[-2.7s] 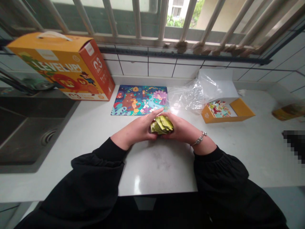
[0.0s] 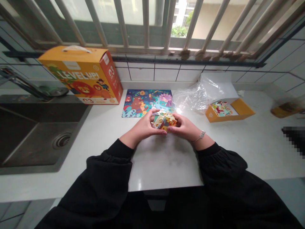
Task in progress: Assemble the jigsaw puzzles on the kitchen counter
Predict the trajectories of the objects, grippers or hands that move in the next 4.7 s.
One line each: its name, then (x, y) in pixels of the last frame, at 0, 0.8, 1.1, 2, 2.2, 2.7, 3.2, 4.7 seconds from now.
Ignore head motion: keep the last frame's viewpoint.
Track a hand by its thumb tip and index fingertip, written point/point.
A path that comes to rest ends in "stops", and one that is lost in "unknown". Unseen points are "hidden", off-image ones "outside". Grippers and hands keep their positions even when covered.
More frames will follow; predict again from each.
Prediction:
bunch of colourful jigsaw pieces: (164, 122) (149, 124) (147, 128) (152, 130) (156, 130) (162, 131) (171, 130) (182, 131)
left hand: (166, 134)/(161, 112) (150, 120)/(150, 119) (148, 121)/(144, 128) (149, 138)/(153, 123) (150, 138)/(153, 126) (158, 143)/(163, 126) (156, 140)/(162, 127) (155, 139)/(161, 127)
right hand: (165, 130)/(164, 120) (143, 135)/(149, 113) (142, 135)/(143, 118) (154, 134)/(151, 123) (160, 138)/(160, 124) (160, 136)/(161, 121) (181, 138)/(183, 123) (207, 138)/(204, 125)

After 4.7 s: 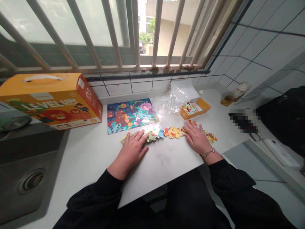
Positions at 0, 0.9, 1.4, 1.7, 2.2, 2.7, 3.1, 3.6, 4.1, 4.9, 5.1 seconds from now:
bunch of colourful jigsaw pieces: (167, 134) (160, 131) (161, 136) (159, 138) (158, 138) (158, 140) (159, 140) (163, 137) (165, 136) (165, 138) (165, 139)
left hand: (146, 147)/(149, 135) (158, 144)/(155, 131) (161, 152)/(160, 137) (152, 150)/(151, 137) (145, 149)/(142, 137) (147, 149)/(152, 143) (152, 147)/(153, 139) (168, 153)/(161, 137) (174, 156)/(172, 141) (129, 157)/(123, 144) (130, 166)/(125, 153)
right hand: (186, 134)/(182, 125) (163, 131)/(163, 120) (163, 138)/(159, 127) (157, 152)/(150, 140) (169, 145)/(168, 135) (165, 147)/(156, 140) (170, 149)/(168, 137) (182, 148)/(186, 135) (187, 147)/(181, 136) (152, 159)/(146, 143) (129, 167)/(122, 152)

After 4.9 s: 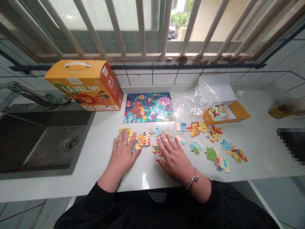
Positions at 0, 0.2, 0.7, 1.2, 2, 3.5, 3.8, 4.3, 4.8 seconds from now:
bunch of colourful jigsaw pieces: (177, 140) (177, 140) (175, 141) (174, 141) (173, 141) (172, 140) (172, 140) (171, 140) (169, 137)
left hand: (138, 147)/(134, 134) (137, 157)/(135, 143) (121, 161)/(118, 146) (116, 162)/(117, 147) (128, 150)/(129, 138) (136, 143)/(133, 131) (140, 144)/(137, 131) (147, 154)/(144, 140) (195, 148)/(195, 134)
right hand: (158, 158)/(156, 140) (136, 158)/(132, 142) (134, 154)/(126, 145) (139, 148)/(136, 141) (136, 154)/(134, 150) (147, 156)/(146, 140) (148, 164)/(146, 145) (185, 156)/(191, 139) (203, 155)/(207, 139)

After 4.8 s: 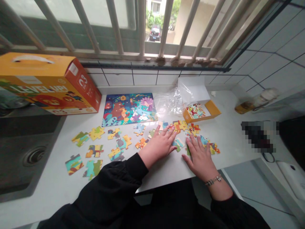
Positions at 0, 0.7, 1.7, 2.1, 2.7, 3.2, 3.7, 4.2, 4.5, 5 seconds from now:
bunch of colourful jigsaw pieces: (152, 138) (152, 137) (151, 139) (151, 139) (148, 142) (147, 146) (147, 150) (146, 160) stops
left hand: (176, 147)/(176, 133) (172, 143)/(169, 129) (177, 148)/(175, 133) (184, 164)/(183, 144) (176, 166)/(173, 144) (143, 172)/(137, 152) (128, 165)/(115, 150) (129, 181)/(126, 179) (148, 219)/(146, 223) (147, 215)/(149, 210)
right hand: (184, 153)/(187, 137) (178, 143)/(178, 130) (179, 145)/(179, 131) (202, 143)/(206, 129) (190, 141)/(194, 131) (192, 141)/(195, 131) (193, 142)/(197, 131) (194, 153)/(197, 147) (156, 216)/(158, 213) (152, 215)/(152, 207)

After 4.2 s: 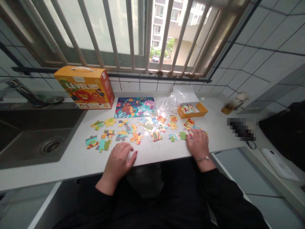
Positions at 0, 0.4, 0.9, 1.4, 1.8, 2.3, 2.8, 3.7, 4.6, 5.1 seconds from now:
teal corner piece with red leaves: (91, 142) (91, 142) (91, 142) (91, 142) (98, 144) (140, 153) (139, 152) (140, 156) stops
teal and green edge piece: (103, 146) (103, 146) (103, 146) (103, 146) (111, 149) (146, 164) (150, 160) (149, 155) (150, 155) (151, 155)
left hand: (136, 151)/(134, 150) (149, 200)/(148, 204) (149, 196)/(150, 196) (119, 156)/(119, 154) (107, 154)/(108, 150) (138, 161)/(142, 153) (136, 158)/(139, 153) (137, 162)/(140, 157) (136, 163)/(145, 156) (138, 163)/(146, 155)
right hand: (188, 137)/(191, 133) (157, 200)/(158, 198) (153, 198)/(153, 195) unknown

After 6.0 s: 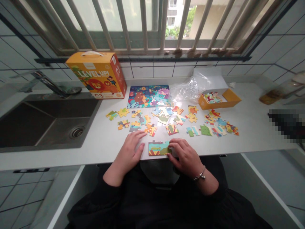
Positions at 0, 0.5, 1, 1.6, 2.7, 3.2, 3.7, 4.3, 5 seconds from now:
teal corner piece with red leaves: (153, 149) (153, 149) (153, 149) (153, 149) (153, 149) (153, 149) (153, 149) (153, 149) (147, 151)
teal and green edge piece: (165, 148) (165, 148) (165, 148) (165, 148) (165, 148) (165, 148) (165, 148) (165, 148) (159, 150)
grey and teal elephant edge piece: (135, 127) (136, 128) (137, 130) (152, 137) (153, 140) (153, 141) (153, 141) (153, 141) (147, 140)
grey, blue and yellow jigsaw piece: (144, 120) (144, 120) (144, 120) (144, 120) (144, 120) (144, 120) (144, 120) (143, 120) (159, 136)
orange tiger-striped jigsaw piece: (151, 130) (151, 130) (151, 130) (151, 130) (151, 130) (152, 130) (164, 116) stops
left hand: (142, 145)/(148, 134) (133, 133)/(133, 124) (134, 134)/(136, 128) (147, 137)/(148, 136) (150, 143)/(152, 142) (150, 144)/(152, 143) (151, 144)/(151, 145) (158, 158)/(156, 141) (151, 155)/(150, 142)
right hand: (169, 153)/(168, 148) (169, 153)/(168, 148) (169, 153)/(168, 148) (169, 153)/(168, 149) (161, 135)/(156, 133) (157, 126)/(153, 125) (172, 116)/(169, 115) (149, 124)/(144, 116) (167, 134)/(156, 127)

